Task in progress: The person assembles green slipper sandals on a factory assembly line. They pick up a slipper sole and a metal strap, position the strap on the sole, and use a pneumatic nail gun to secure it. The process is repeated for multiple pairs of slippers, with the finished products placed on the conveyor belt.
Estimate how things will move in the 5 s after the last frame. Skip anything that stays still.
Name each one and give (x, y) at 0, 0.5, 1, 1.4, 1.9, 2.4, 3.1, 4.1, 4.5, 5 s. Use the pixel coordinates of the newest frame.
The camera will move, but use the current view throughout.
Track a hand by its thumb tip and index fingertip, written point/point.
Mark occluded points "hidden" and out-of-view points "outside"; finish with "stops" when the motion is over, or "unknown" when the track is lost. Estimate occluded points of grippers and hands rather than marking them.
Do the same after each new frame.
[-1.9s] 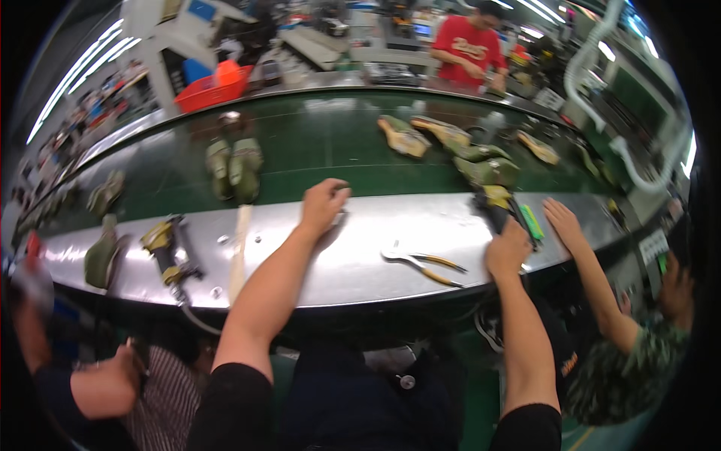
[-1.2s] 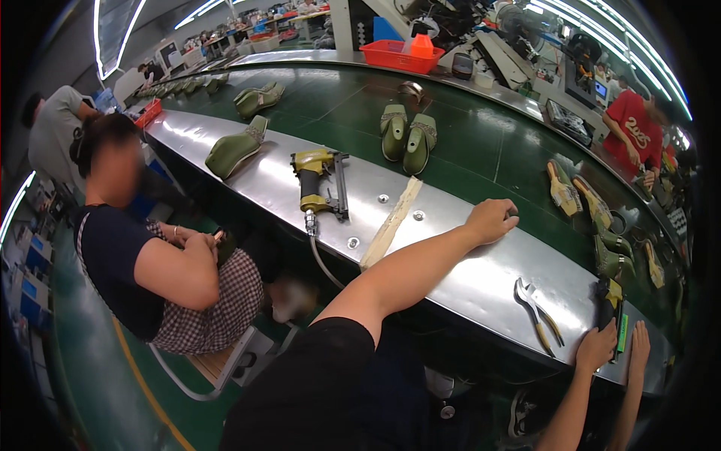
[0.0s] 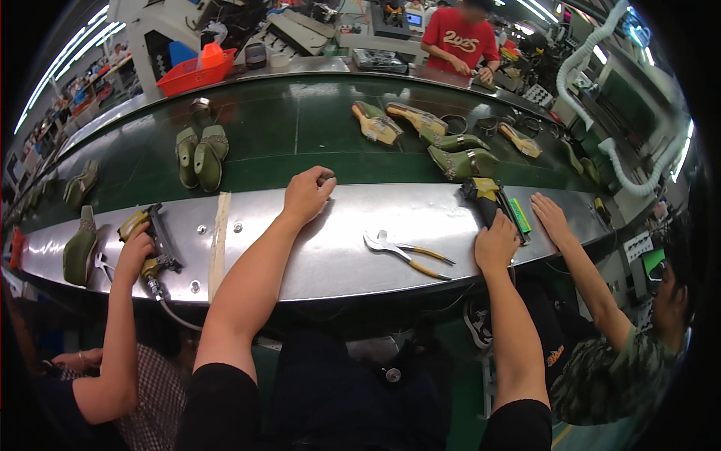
green sandal on last with glitter band: (376, 123) (376, 123) (376, 123) (376, 123) (376, 123) (376, 123) (376, 123) (319, 136) (300, 205) (321, 220)
yellow-handled pliers: (403, 253) (403, 253) (403, 253) (403, 253) (403, 253) (403, 253) (403, 253) (403, 253) (403, 253) (428, 253)
left hand: (333, 181)/(331, 176) (332, 181)/(330, 178) (332, 181)/(330, 177) (333, 181)/(330, 176) (332, 181)/(330, 177) (337, 181)/(334, 177) (315, 163)/(313, 159) (254, 148)/(283, 141) (314, 165)/(331, 152) (340, 185)/(340, 169)
right hand: (486, 230)/(501, 211) (485, 230)/(501, 211) (486, 230)/(501, 211) (485, 230)/(501, 211) (485, 230)/(501, 211) (488, 230)/(503, 212) (445, 203)/(450, 176) (358, 171)/(355, 163) (359, 184)/(343, 169) (388, 251)/(385, 228)

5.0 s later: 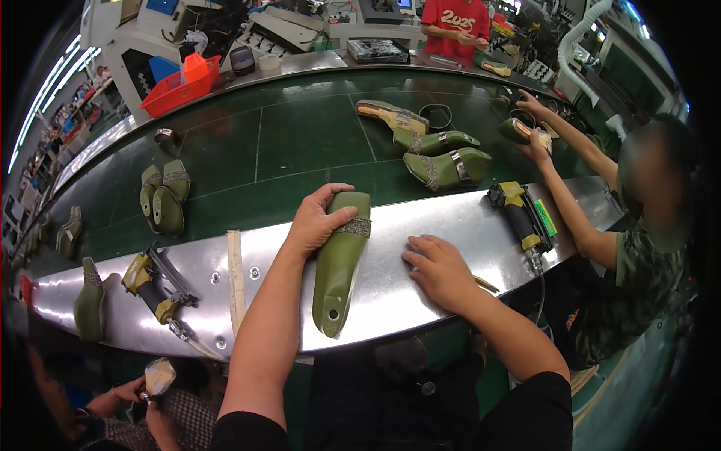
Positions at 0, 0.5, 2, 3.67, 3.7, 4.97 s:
green sandal on last with glitter band: (392, 116) (385, 117) (371, 188) (386, 251) stops
metallic strap loop: (435, 115) (435, 115) (435, 115) (406, 119) (404, 119) (371, 281)
yellow-handled pliers: (456, 276) (466, 250) stops
left hand: (355, 212)/(352, 190) (347, 207)/(347, 194) (349, 206)/(340, 165) (335, 200)/(337, 193) (334, 200)/(336, 193) (337, 261)/(348, 229)
right hand: (413, 276)/(408, 253) (410, 130)/(418, 115) (420, 211)/(417, 200) (409, 116)/(421, 126) (407, 116)/(420, 128) (400, 270)/(414, 210)

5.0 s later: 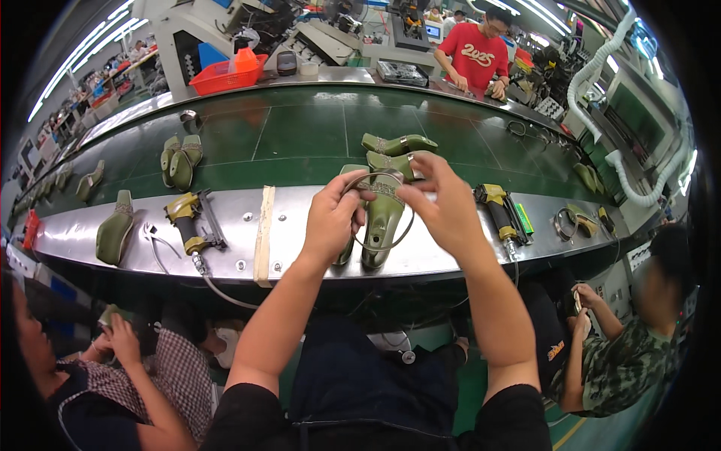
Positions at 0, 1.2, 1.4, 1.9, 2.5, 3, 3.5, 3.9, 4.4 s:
green sandal on last with glitter band: (348, 209) (348, 209) (348, 209) (348, 209) (347, 209) (387, 304) (402, 389) (399, 385) (401, 380)
metallic strap loop: (377, 211) (357, 271) (341, 262) (340, 231) (339, 207) (406, 333) (421, 357) (415, 350) (428, 340)
left hand: (356, 194)/(366, 177) (330, 229)/(336, 221) (316, 225)/(323, 220) (334, 201)/(344, 194) (333, 220)/(341, 202) (372, 333)/(398, 273) (415, 379)/(408, 371) (404, 369)/(401, 368) (410, 344)/(413, 336)
right hand: (398, 199)/(410, 165) (399, 238)/(369, 244) (385, 239)/(359, 246) (365, 246)/(374, 214) (321, 257)/(364, 207) (419, 311)/(397, 287) (419, 359)/(421, 358) (413, 353)/(416, 356) (420, 350)/(421, 343)

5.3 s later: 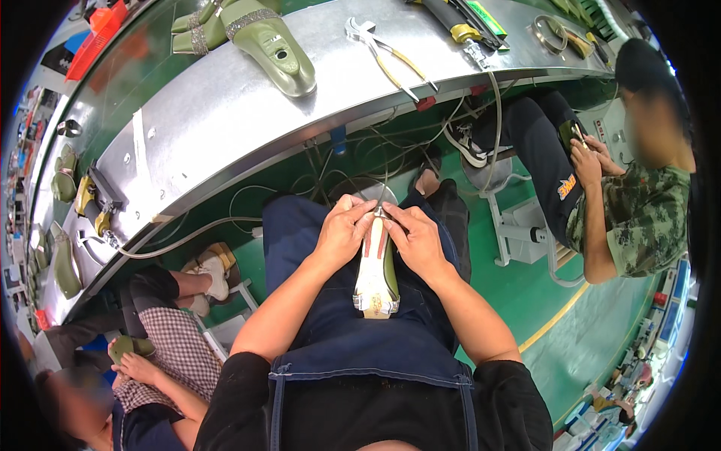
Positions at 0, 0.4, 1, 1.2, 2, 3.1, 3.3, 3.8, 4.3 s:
metallic strap loop: (379, 211) (379, 210) (380, 210) (380, 211) (373, 223) (386, 234) stops
yellow-handled pliers: (385, 54) (385, 54) (385, 54) (385, 54) (385, 54) (385, 54) (385, 54) (414, 112) (406, 248)
left hand: (371, 217)/(374, 203) (370, 215)/(373, 202) (373, 216)/(372, 204) (374, 216)/(373, 204) (381, 247)/(367, 228) (392, 276)/(377, 261) (393, 276)/(376, 259) (394, 276)/(371, 233) (398, 277)/(369, 229)
right hand: (387, 225)/(387, 206) (388, 222)/(386, 205) (389, 220)/(387, 206) (388, 217)/(386, 206) (379, 227)/(389, 209) (390, 267)/(402, 265) (402, 149)/(412, 120) (407, 110)/(400, 105) (415, 263)/(419, 249)

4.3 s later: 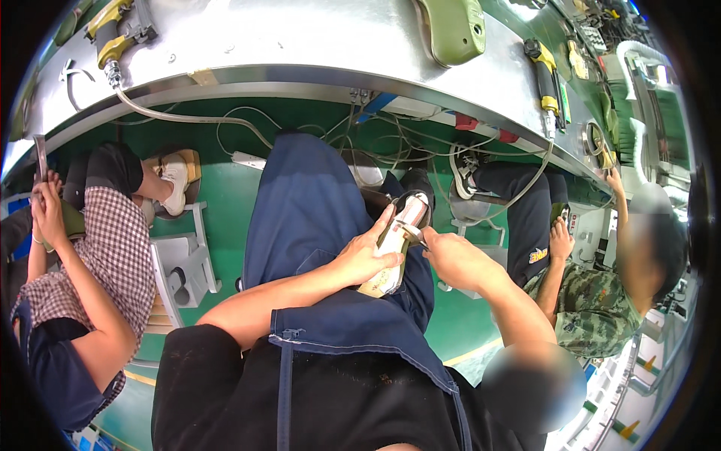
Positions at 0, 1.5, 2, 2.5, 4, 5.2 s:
green sandal on last with glitter band: (395, 245) (397, 244) (392, 246) (389, 245) (439, 212) (440, 222)
yellow-handled pliers: (424, 238) (421, 242) (416, 250) (421, 243) (460, 224) (425, 259)
left hand: (401, 261)/(388, 205) (400, 260)/(384, 205) (402, 218)/(397, 239) (401, 226)/(392, 238) (405, 237)/(418, 192) (400, 240)/(426, 202)
right hand: (426, 255)/(432, 244) (432, 252)/(432, 246) (421, 258)/(426, 249) (427, 260)/(420, 230) (455, 237)/(459, 226) (425, 254)/(420, 266)

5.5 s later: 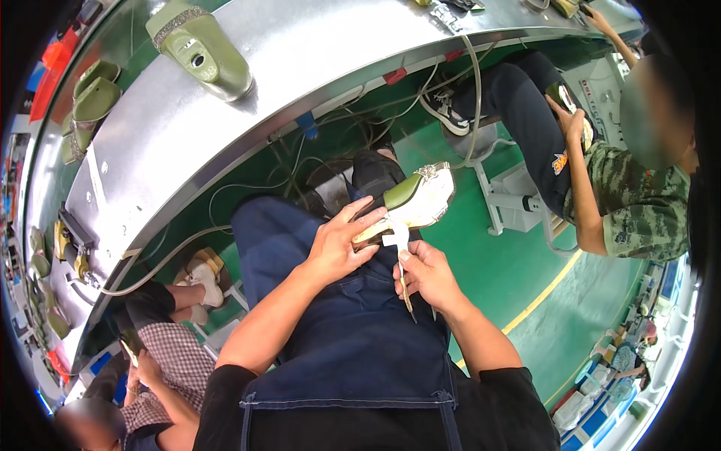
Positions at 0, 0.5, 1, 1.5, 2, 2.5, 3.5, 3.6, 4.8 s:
green sandal on last with glitter band: (403, 209) (403, 209) (407, 205) (406, 198) (407, 197) (401, 193) (404, 219) (403, 224) (388, 253)
yellow-handled pliers: (403, 259) (400, 254) (419, 256) outside hidden hidden hidden hidden (352, 23)
yellow and black pneumatic nail gun: (448, 7) (448, 7) (448, 7) (448, 7) outside (431, 234) (461, 120) (462, 102) outside
left hand: (372, 252)/(383, 209) (370, 248)/(387, 212) (372, 246)/(390, 214) (380, 243)/(391, 210) (382, 243)/(393, 209) (384, 243)/(396, 212) (375, 245)/(377, 195) (374, 245)/(367, 189) (368, 228)/(379, 227)
right hand: (401, 252)/(398, 257) (396, 254)/(393, 260) (420, 255)/(414, 259) outside outside (431, 258)/(436, 239) (462, 149)/(472, 118) (460, 120)/(473, 90) (375, 46)/(379, 5)

